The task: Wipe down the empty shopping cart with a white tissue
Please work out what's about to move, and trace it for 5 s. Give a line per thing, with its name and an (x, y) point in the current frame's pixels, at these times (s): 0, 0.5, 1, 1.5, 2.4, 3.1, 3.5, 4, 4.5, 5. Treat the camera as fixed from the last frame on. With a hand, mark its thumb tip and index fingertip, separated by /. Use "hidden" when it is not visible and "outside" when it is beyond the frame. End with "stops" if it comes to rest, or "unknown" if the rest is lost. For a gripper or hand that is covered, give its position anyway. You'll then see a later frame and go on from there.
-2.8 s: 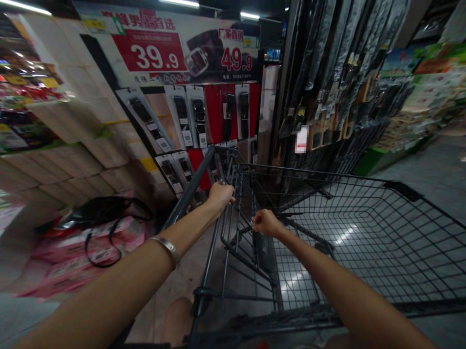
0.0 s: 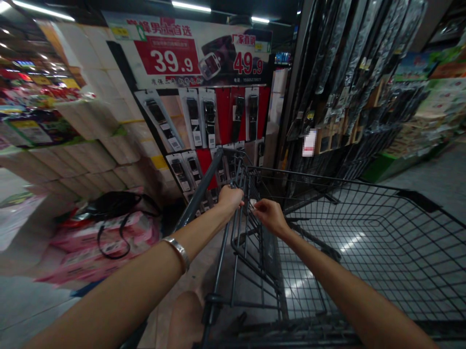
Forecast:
white tissue: (253, 203) (253, 200) (254, 207) (260, 220) (254, 204) (254, 205) (259, 214) (255, 210) (250, 196) (252, 206)
dark wire shopping cart: (317, 252) (315, 249) (317, 250) (320, 254) (321, 251) (322, 251) (324, 254) (325, 258) (329, 253) (325, 248)
left hand: (241, 195)/(243, 194) (242, 195)/(244, 193) (243, 195)/(243, 193) (242, 196)/(243, 194) (242, 196)/(243, 194) (242, 196)/(242, 193) (242, 197)/(242, 194) (241, 198)/(241, 196) (240, 182)/(236, 181) (244, 190)/(246, 189)
right hand: (254, 212)/(252, 210) (252, 207)/(252, 205) (255, 213)/(255, 212) (263, 225)/(261, 226) (254, 208)/(254, 208) (255, 210)/(255, 210) (261, 218)/(260, 220) (257, 215)/(256, 217) (250, 201)/(248, 199) (253, 210)/(252, 211)

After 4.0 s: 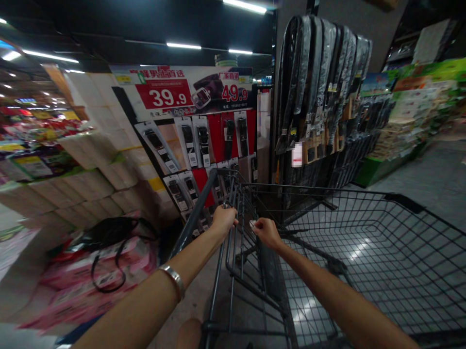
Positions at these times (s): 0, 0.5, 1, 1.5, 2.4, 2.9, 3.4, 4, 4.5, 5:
white tissue: (253, 224) (245, 210) (249, 220) (256, 232) (250, 223) (243, 213) (254, 229) (260, 228) (256, 225) (249, 215)
dark wire shopping cart: (319, 265) (322, 260) (318, 255) (316, 255) (313, 257) stops
left hand: (236, 213)/(237, 211) (234, 198)/(231, 198) (239, 205)/(240, 204) unknown
right hand: (255, 229)/(254, 231) (246, 216)/(244, 214) (250, 225)/(249, 225) (260, 236)/(257, 239) (251, 227)/(250, 226) (243, 217)/(242, 216) (255, 233)/(255, 234) (265, 232)/(260, 236) (256, 229)/(254, 229) (248, 220)/(247, 219)

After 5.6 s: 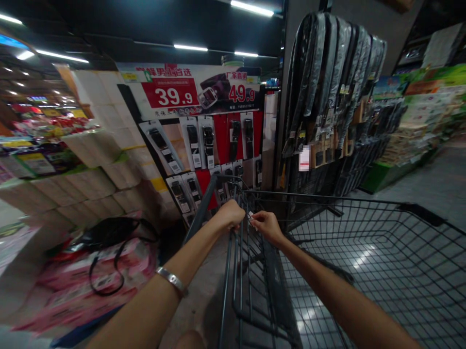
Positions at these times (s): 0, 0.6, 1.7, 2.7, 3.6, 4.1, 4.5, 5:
white tissue: (250, 216) (258, 228) (261, 225) (250, 208) (260, 225) (266, 220) (260, 220) (258, 218)
dark wire shopping cart: (325, 269) (323, 268) (321, 264) (325, 267) (323, 261) (323, 263) (319, 260) (316, 259)
right hand: (250, 222)/(250, 221) (258, 232)/(257, 232) (259, 228)/(258, 228) (250, 213)/(247, 212) (262, 229)/(258, 231) (269, 224)/(266, 227) (260, 222)/(257, 222) (258, 222)/(256, 220)

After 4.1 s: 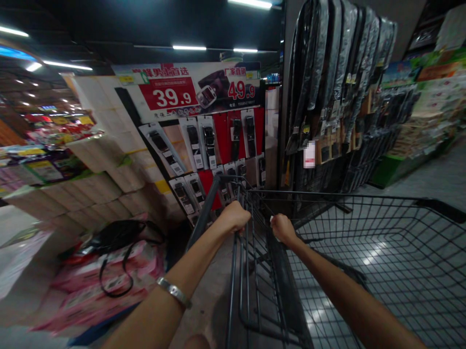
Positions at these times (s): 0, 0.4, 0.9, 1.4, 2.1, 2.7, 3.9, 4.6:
white tissue: (272, 220) (265, 219) (263, 218) (254, 205) (262, 216) (266, 220) (266, 218) (255, 201)
dark wire shopping cart: (334, 268) (329, 264) (326, 263) (329, 265) (326, 263) (321, 261) (321, 265) (325, 264)
right hand: (274, 224)/(271, 227) (265, 222)/(262, 222) (263, 222)/(261, 220) (254, 209)/(251, 207) (261, 219)/(260, 219) (266, 223)/(263, 222) (266, 222)/(263, 221) (257, 207)/(254, 204)

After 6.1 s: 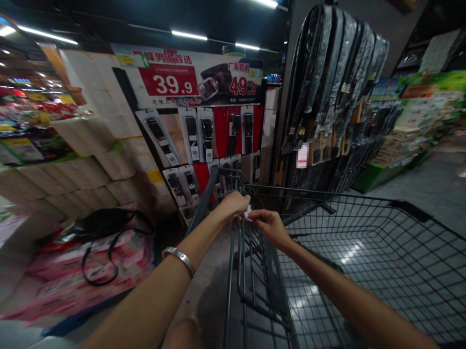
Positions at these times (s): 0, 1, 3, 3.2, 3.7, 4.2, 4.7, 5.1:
white tissue: (248, 212) (250, 207) (253, 249) (252, 254) (253, 266) (254, 274) (252, 282) (253, 298)
left hand: (249, 198)/(246, 210) (248, 197)/(245, 210) (247, 206)/(244, 213) stops
right hand: (252, 220)/(248, 220) (250, 217)/(242, 220) (258, 261)/(252, 269) (258, 266)/(253, 274) (261, 289)/(255, 302) (265, 299)/(256, 311) (259, 307)/(253, 313) (261, 323)/(255, 330)

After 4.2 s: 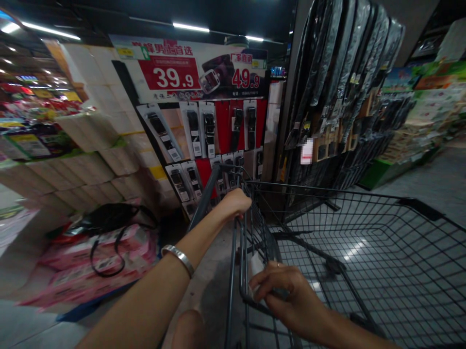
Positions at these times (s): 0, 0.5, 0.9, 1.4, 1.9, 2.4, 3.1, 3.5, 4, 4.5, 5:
white tissue: (256, 270) (254, 280) (254, 295) (259, 293) (262, 309) hidden hidden hidden (280, 294) (274, 285) (276, 289)
dark wire shopping cart: (321, 261) (319, 260) (319, 260) (319, 260) (318, 259) (318, 261) (319, 262) (326, 261) (329, 265) (334, 268) (337, 273)
right hand: (267, 296)/(257, 308) (261, 305)/(254, 310) (262, 320)/(256, 327) (263, 318)/(264, 328) (268, 317)/(269, 322) (278, 317)/(275, 313) (283, 322)/(280, 322) (288, 318)/(289, 313) (281, 298)/(281, 291) (273, 289)/(279, 277) (283, 304)/(286, 293)

